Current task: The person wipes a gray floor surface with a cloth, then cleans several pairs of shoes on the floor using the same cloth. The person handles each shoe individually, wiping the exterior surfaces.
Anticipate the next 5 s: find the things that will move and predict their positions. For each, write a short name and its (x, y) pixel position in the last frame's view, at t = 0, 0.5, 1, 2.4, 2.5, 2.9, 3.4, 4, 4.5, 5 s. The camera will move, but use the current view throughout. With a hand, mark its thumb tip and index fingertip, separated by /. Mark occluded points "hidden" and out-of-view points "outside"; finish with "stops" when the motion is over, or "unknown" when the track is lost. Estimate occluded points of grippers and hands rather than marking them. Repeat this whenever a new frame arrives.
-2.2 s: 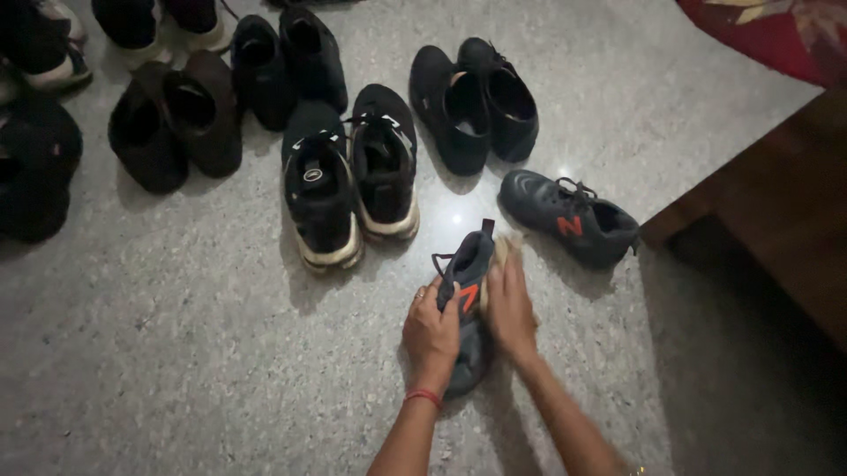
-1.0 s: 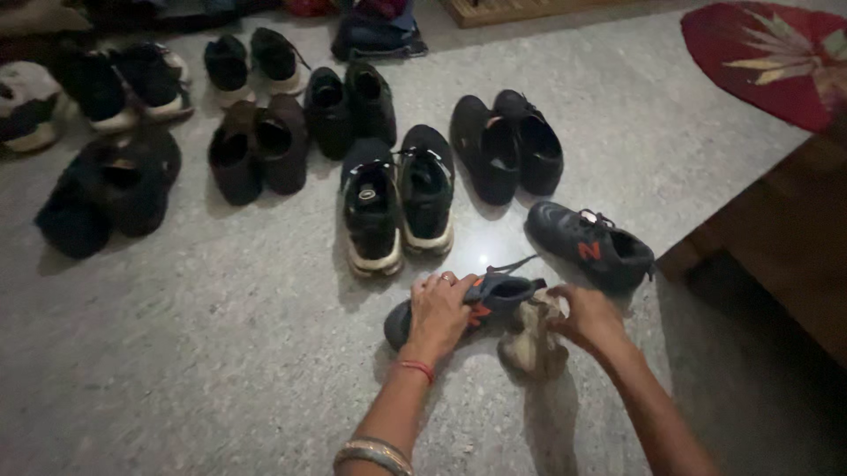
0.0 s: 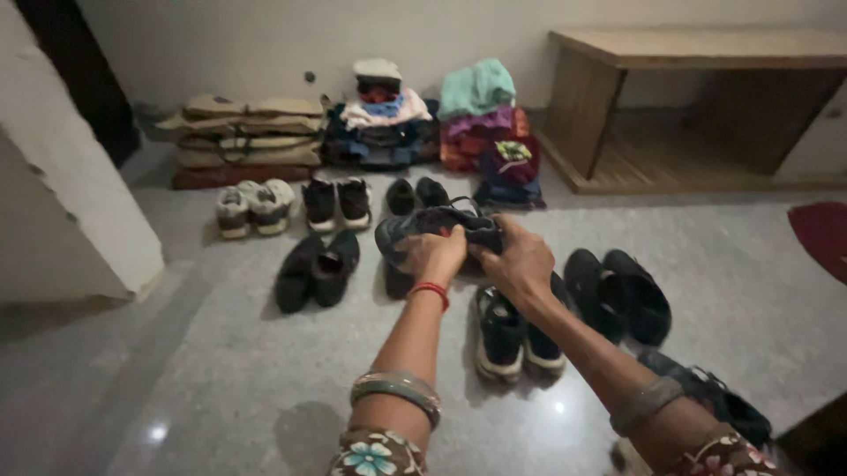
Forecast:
dark gray sneaker with orange N logo: (439, 235) (316, 158) outside hidden hidden hidden hidden hidden hidden hidden
left hand: (460, 226)/(392, 244) (356, 181)/(319, 189) (105, 228)/outside unknown
right hand: (473, 248)/(490, 219) (369, 227)/(369, 142) (163, 275)/(128, 224) unknown

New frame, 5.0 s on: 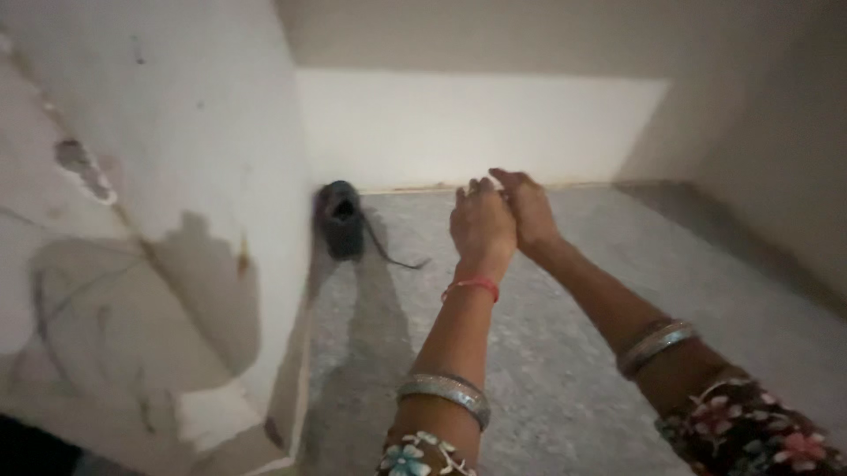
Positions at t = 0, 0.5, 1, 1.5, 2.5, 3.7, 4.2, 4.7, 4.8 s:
left hand: (501, 196)/(491, 191) (768, 336)/(763, 319) outside outside unknown
right hand: (497, 196)/(493, 167) (739, 331)/(747, 300) outside outside unknown

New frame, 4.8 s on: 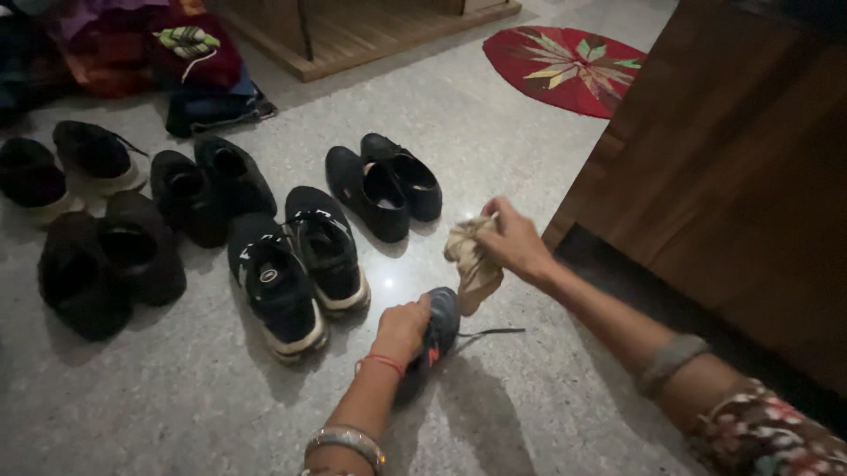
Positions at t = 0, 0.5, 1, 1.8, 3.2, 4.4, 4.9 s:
dark gray sneaker with orange N logo: (431, 341) (433, 353) (435, 347) (437, 354) (439, 349) (443, 352) (445, 353)
beige cleaning cloth: (474, 259) (448, 295) (456, 291) (452, 318) (455, 306) (449, 291) (449, 287)
left hand: (416, 327)/(419, 308) (437, 359)/(410, 305) (412, 347)/(420, 317) (418, 336)/(426, 326) (421, 337)/(427, 317) (435, 345)/(428, 335) (427, 344)/(428, 342)
right hand: (481, 231)/(489, 215) (443, 313)/(443, 288) (454, 297)/(461, 282) (464, 333)/(463, 313) (466, 311)/(470, 298) (457, 299)/(447, 282) (459, 296)/(448, 284)

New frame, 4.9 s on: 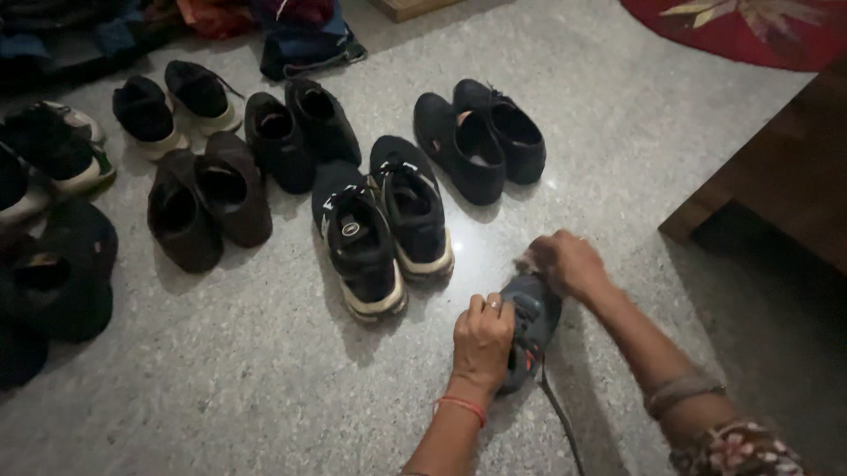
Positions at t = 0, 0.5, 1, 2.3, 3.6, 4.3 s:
dark gray sneaker with orange N logo: (527, 333) (522, 344) (526, 329) (527, 324) (513, 330) (507, 324)
beige cleaning cloth: (532, 260) (530, 261) (528, 261) (530, 264) (523, 291) (518, 316)
left hand: (504, 321)/(505, 318) (506, 319)/(506, 316) (500, 319)/(503, 316) (497, 316)/(501, 312) (488, 320)/(493, 308) (482, 320)/(484, 303)
right hand: (537, 270)/(525, 256) (521, 281)/(504, 262) (529, 279)/(522, 264) (538, 281)/(525, 260) (545, 300)/(544, 285) (537, 341)/(538, 314)

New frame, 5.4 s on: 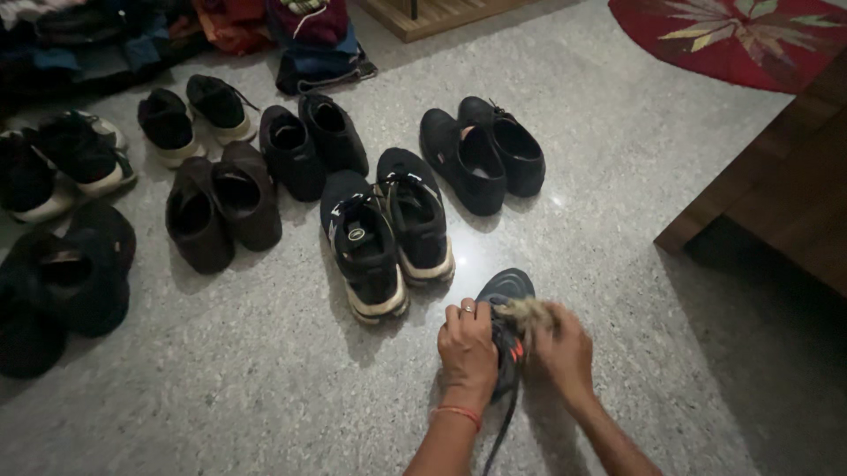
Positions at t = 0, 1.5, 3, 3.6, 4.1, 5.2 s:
dark gray sneaker with orange N logo: (504, 333) (498, 326) (474, 364) (473, 360) (466, 359) (461, 338)
beige cleaning cloth: (525, 315) (516, 362) (537, 341) (552, 375) (543, 369) (502, 317)
left hand: (482, 331)/(485, 315) (475, 322)/(480, 308) (481, 355)/(471, 352) (491, 363)/(459, 322) (476, 345)/(462, 333) (477, 331)/(440, 331)
right hand: (538, 322)/(543, 308) (523, 374)/(537, 353) (550, 351)/(553, 331) (550, 365)/(551, 344) (542, 364)/(544, 342) (501, 350)/(502, 324)

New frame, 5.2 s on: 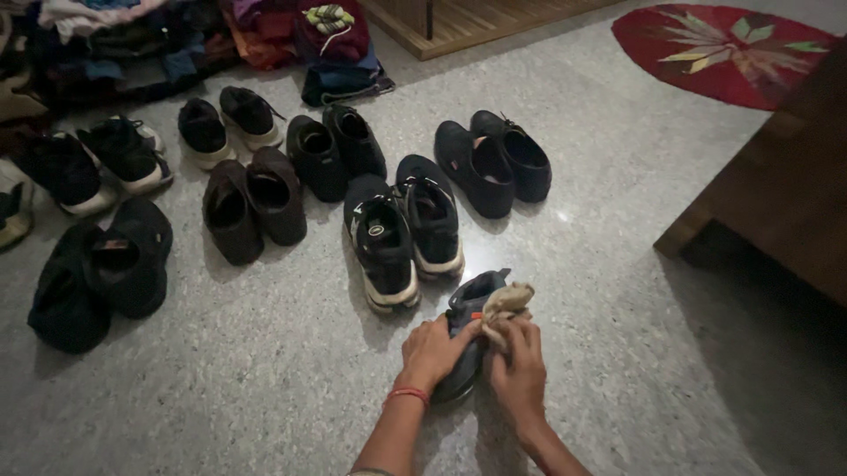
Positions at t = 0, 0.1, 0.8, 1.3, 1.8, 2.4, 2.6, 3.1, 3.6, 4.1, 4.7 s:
dark gray sneaker with orange N logo: (467, 331) (468, 331) (466, 331) (467, 332) (476, 341) (482, 331) (482, 335) (478, 335) (482, 328) (478, 344) (445, 340)
beige cleaning cloth: (507, 309) (510, 301) (494, 273) (490, 292) (499, 312) (486, 369) (490, 354) (490, 356) (464, 394) (571, 284) (567, 307)
left hand: (483, 323)/(448, 324) (483, 323)/(447, 324) (458, 316)/(445, 323) (457, 322)/(443, 307) (474, 337)/(458, 305) (472, 339)/(457, 301) (473, 338)/(459, 301) (474, 333)/(456, 298) (471, 333)/(454, 296) (475, 337)/(460, 303) (421, 319)/(413, 311)
right hand: (505, 342)/(506, 316) (509, 332)/(511, 306) (506, 295)/(506, 266) (495, 334)/(490, 306) (510, 345)/(501, 315) (496, 408)/(481, 378) (499, 389)/(492, 363) (493, 388)/(485, 366) (487, 409)/(479, 394) (565, 321)/(564, 280) (495, 346)/(486, 302)

